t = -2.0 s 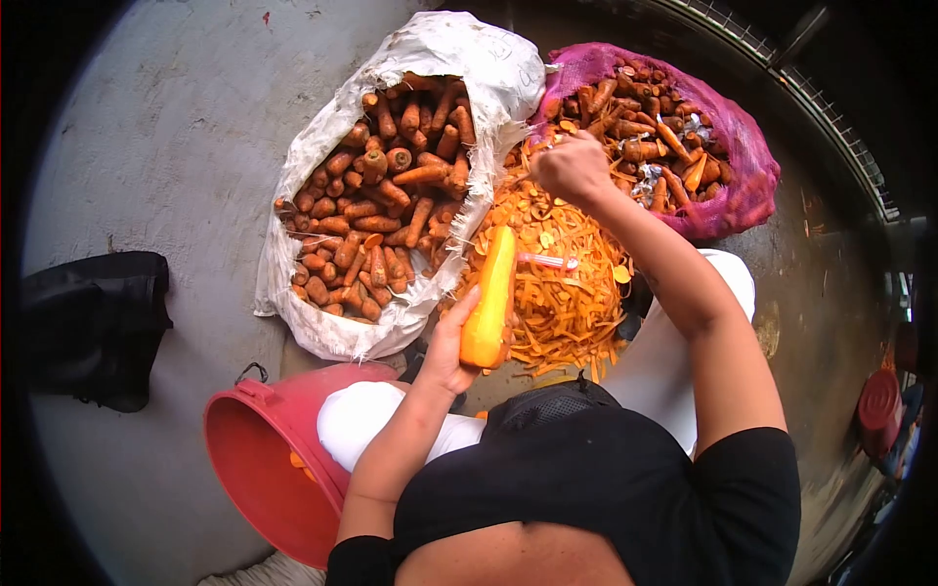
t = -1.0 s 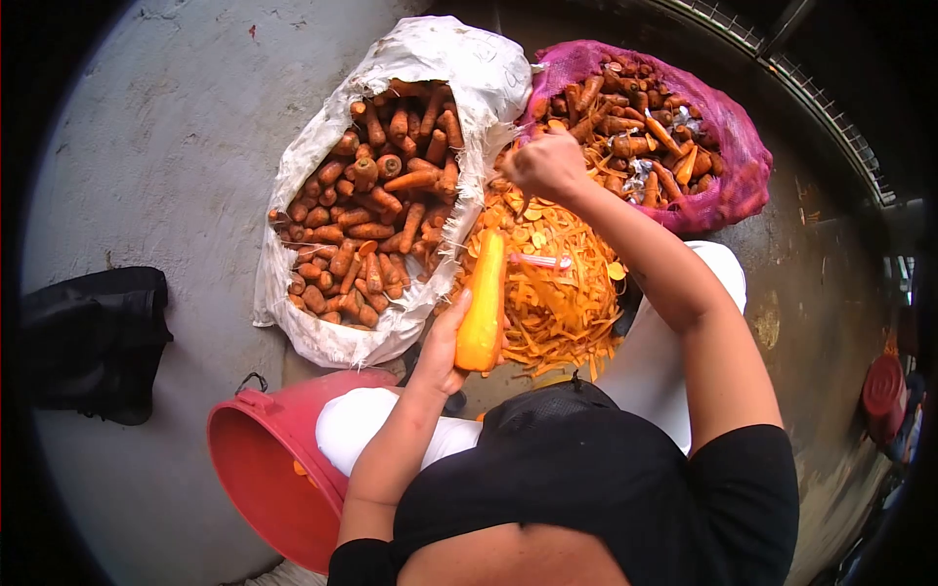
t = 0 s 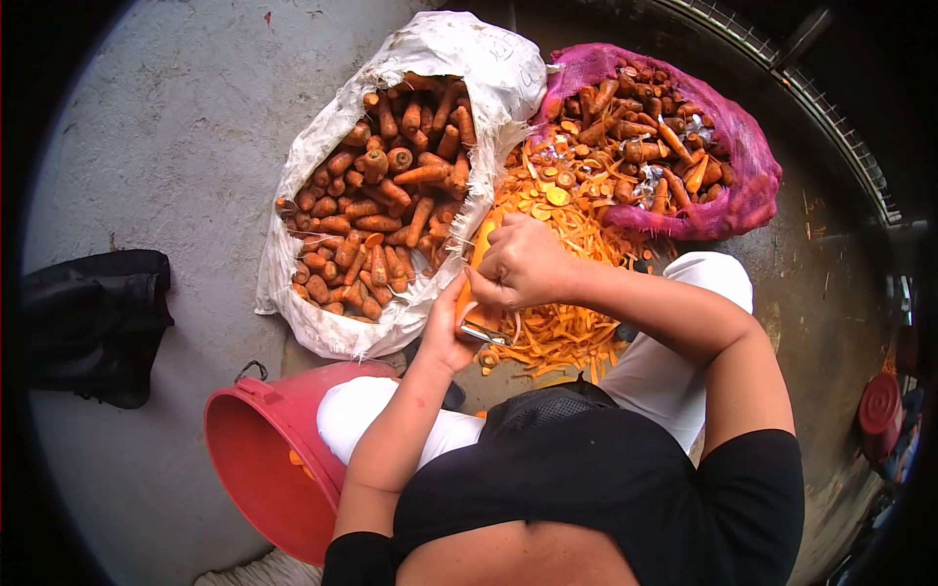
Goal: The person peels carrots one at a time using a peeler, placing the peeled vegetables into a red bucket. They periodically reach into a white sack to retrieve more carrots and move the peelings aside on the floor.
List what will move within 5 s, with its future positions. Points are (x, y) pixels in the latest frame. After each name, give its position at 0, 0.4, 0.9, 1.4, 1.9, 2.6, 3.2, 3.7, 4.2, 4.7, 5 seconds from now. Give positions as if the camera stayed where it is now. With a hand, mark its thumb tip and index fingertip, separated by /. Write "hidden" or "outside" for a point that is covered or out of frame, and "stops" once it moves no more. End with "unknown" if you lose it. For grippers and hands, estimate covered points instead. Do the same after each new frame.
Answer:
large peeled carrot: (473, 283) (490, 300) (475, 286) (507, 307) (481, 286) (478, 304) (477, 287) (478, 299) (470, 287) (439, 283) (444, 283)
metal Y-shaped peeler: (479, 321) (514, 217) (492, 291) (547, 171) (494, 328) (550, 182) (485, 329) (545, 183) (502, 208) (547, 219) (544, 217)
left hand: (460, 271)/(486, 270) (465, 284)/(500, 289) (454, 266)/(492, 269) (480, 292)/(515, 300) (463, 271)/(499, 272) (449, 286)/(501, 299) (449, 270)/(492, 266) (472, 293)/(492, 275) (446, 269)/(474, 272) (431, 261)/(438, 260) (421, 261)/(438, 266)
right hand: (477, 274)/(510, 282) (513, 179)/(529, 196) (486, 233)/(508, 246) (548, 157)/(569, 176) (486, 275)/(522, 284) (559, 158)/(573, 174) (488, 285)/(524, 295) (553, 150)/(567, 167) (506, 174)/(520, 200) (537, 231)/(555, 214) (542, 271)/(548, 255)

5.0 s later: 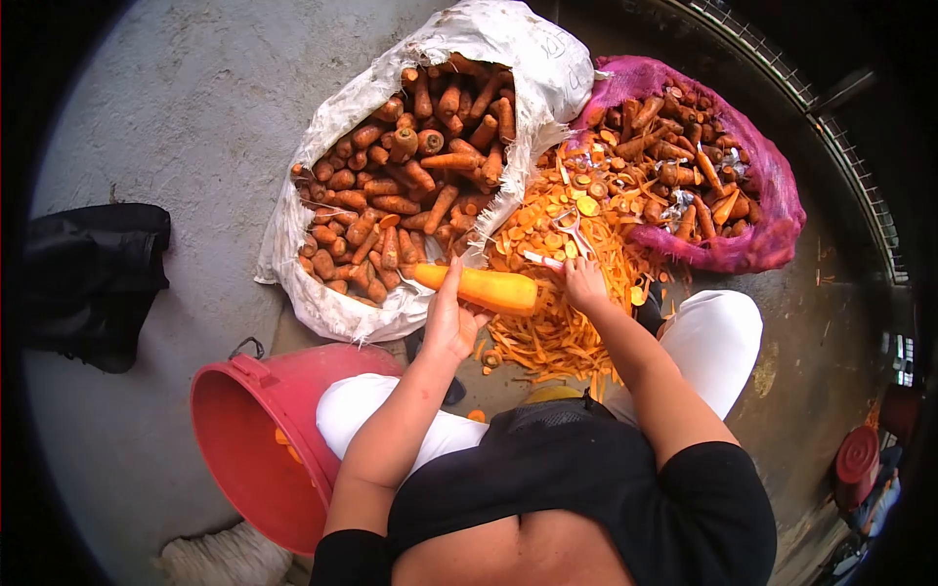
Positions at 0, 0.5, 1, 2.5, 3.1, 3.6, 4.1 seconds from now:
large peeled carrot: (473, 286) (478, 271) (520, 329) (483, 337) (479, 339) (477, 339) (471, 334)
pink-handled knife: (545, 261) (562, 234) (576, 231) (539, 325) (534, 329) (527, 329) (524, 312)
left hand: (453, 260)/(468, 266) (452, 256)/(463, 255) (458, 327)/(503, 312) (478, 351)/(469, 330) (479, 353)/(469, 331) (479, 352)/(469, 335) (475, 344)/(466, 327)
right hand: (563, 280)/(571, 265) (569, 251)/(574, 243) (568, 268)/(550, 263) (548, 347)/(538, 348) (541, 352)/(536, 352) (537, 354)/(535, 351) (532, 343)/(527, 325)

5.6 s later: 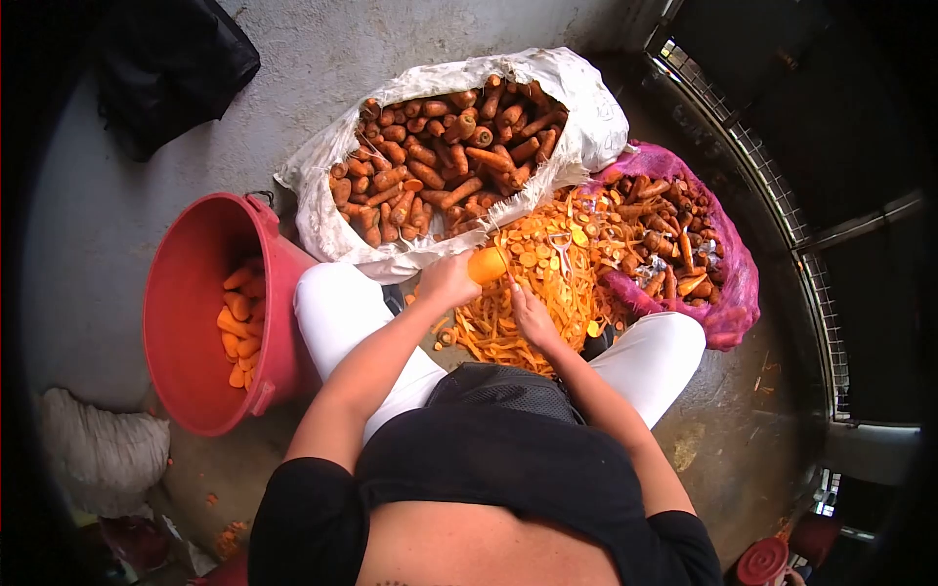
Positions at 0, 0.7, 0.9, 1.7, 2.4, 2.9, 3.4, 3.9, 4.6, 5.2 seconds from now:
large peeled carrot: (472, 271) (506, 289) (493, 281) (476, 263) (387, 220) hidden hidden hidden hidden hidden
pink-handled knife: (510, 277) (539, 293) (561, 275) (569, 264) (544, 277) (523, 277) (518, 287) (440, 206) (478, 146) (540, 202)
smaller brownish carrot: hidden hidden hidden hidden hidden hidden hidden hidden (458, 159) (493, 193)
left hand: (477, 289)/(469, 262) (497, 307)/(503, 296) (492, 307)/(506, 293) (474, 234)/(496, 259) (352, 192)/(399, 196) (197, 233)/(215, 203) (363, 129)/(372, 133) (364, 145)/(369, 152) (443, 157)/(430, 146) (485, 205)/(480, 189)
right hand: (513, 286)/(512, 290) (539, 288)/(543, 297) (562, 283)/(562, 290) (564, 276)/(554, 284) (541, 279)/(538, 277) (524, 280)/(527, 293) (509, 290)/(524, 296) (454, 205)/(449, 197) (467, 158)/(458, 157) (545, 205)/(533, 213)

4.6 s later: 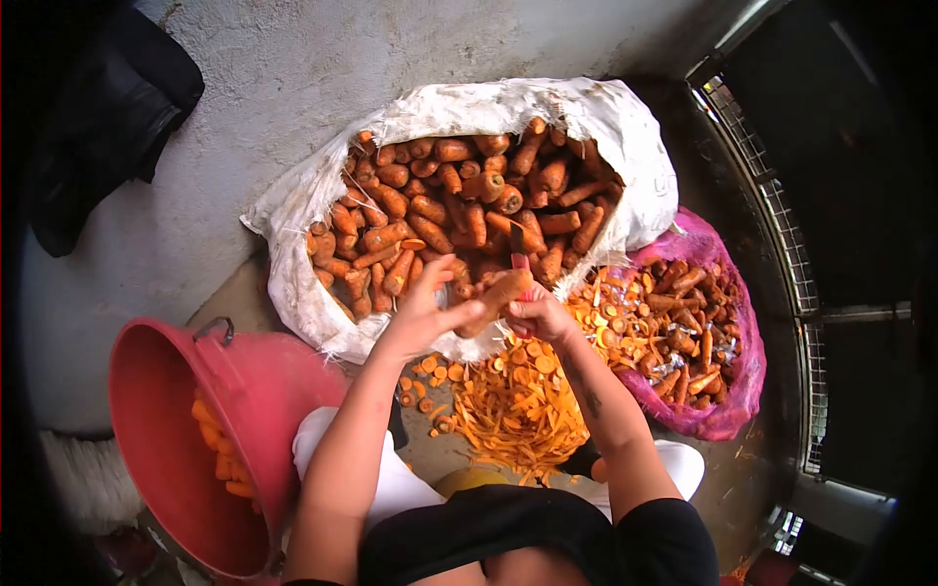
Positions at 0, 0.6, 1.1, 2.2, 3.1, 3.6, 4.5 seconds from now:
metal Y-shaped peeler: (584, 349) (584, 349) (584, 349) (584, 349) (607, 366) (589, 371) (572, 411)
pink-handled knife: (522, 272) (597, 376) (588, 363) (563, 370) (585, 395) stops
smaller brownish carrot: (494, 300) (535, 355) (544, 345) (498, 343) (521, 350) (545, 366) (546, 386)
left hand: (476, 308)/(452, 262) (524, 373)/(518, 347) (540, 360)/(535, 332) (507, 313)/(508, 331) (525, 319)/(538, 339) (545, 343)/(560, 353) (548, 362)/(562, 366)
right hand: (508, 304)/(492, 286) (600, 391)/(581, 386) (591, 374)/(577, 376) (580, 365)/(590, 360) (636, 394)/(616, 386) (627, 350)/(617, 375) (604, 380)/(616, 400)

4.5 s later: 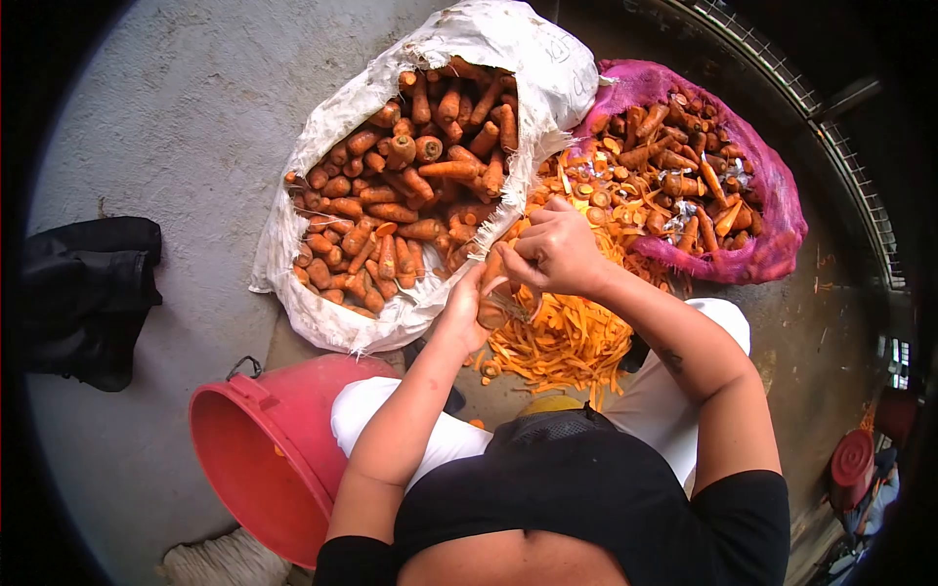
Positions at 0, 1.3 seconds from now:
metal Y-shaped peeler: (513, 297) (559, 191)
smaller brownish carrot: (494, 286) (511, 307)
left hand: (480, 262)/(502, 260) (498, 290)/(522, 284)
right hand: (506, 251)/(539, 265) (555, 199)/(575, 218)

